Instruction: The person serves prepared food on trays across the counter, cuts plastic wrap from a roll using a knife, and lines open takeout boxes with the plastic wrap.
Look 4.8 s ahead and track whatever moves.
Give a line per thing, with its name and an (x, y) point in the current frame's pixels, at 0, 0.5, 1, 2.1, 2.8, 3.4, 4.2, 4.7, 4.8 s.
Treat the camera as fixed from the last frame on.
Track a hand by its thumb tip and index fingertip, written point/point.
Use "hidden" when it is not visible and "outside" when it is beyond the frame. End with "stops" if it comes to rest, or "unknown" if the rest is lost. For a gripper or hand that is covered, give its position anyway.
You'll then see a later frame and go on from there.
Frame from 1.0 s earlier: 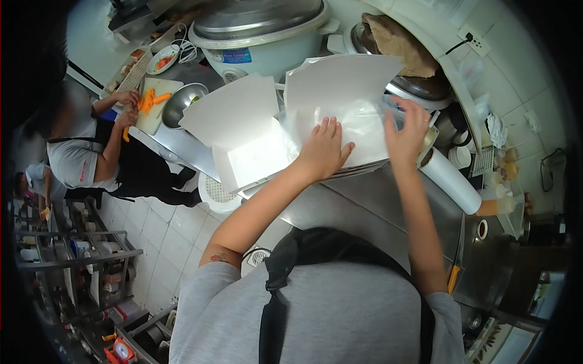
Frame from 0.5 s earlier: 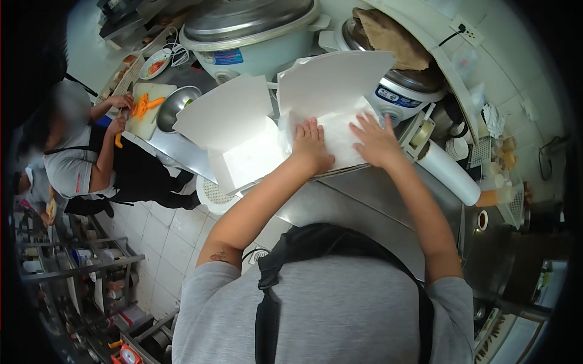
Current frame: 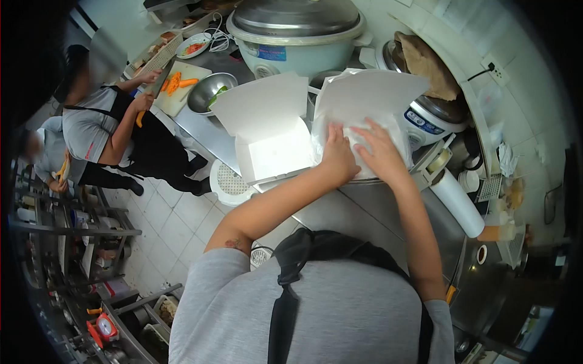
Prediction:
white cardboard takeout box: (269, 130) (268, 131) (265, 131) (257, 133) (184, 115) (370, 121) (374, 124) stops
left hand: (356, 170)/(348, 144) (271, 185)/(270, 177) (271, 181)/(271, 176) (278, 181)/(281, 176) (255, 165)/(257, 158) (370, 175)/(375, 170) (281, 269)/(285, 256) (306, 270)/(307, 267) (322, 278)/(322, 274)
right hand: (361, 150)/(358, 127) (367, 159)/(364, 137) (395, 147)/(390, 139) (394, 149)/(388, 143) (393, 149)/(389, 142) (421, 146)/(406, 142) (416, 197)/(419, 190) (413, 252)/(410, 247) (419, 257)/(419, 250)

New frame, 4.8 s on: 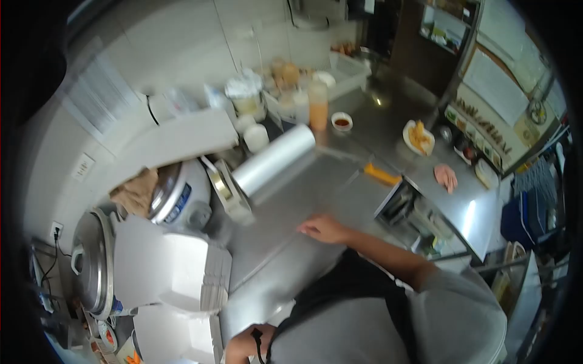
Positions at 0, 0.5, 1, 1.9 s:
left hand: (284, 344)/(284, 340) (355, 195)/(347, 195) (342, 196)/(333, 198) (358, 195)/(353, 189)
right hand: (305, 231)/(299, 229) (418, 103)/(412, 103) (436, 102)/(435, 105) (328, 79)/(331, 78)

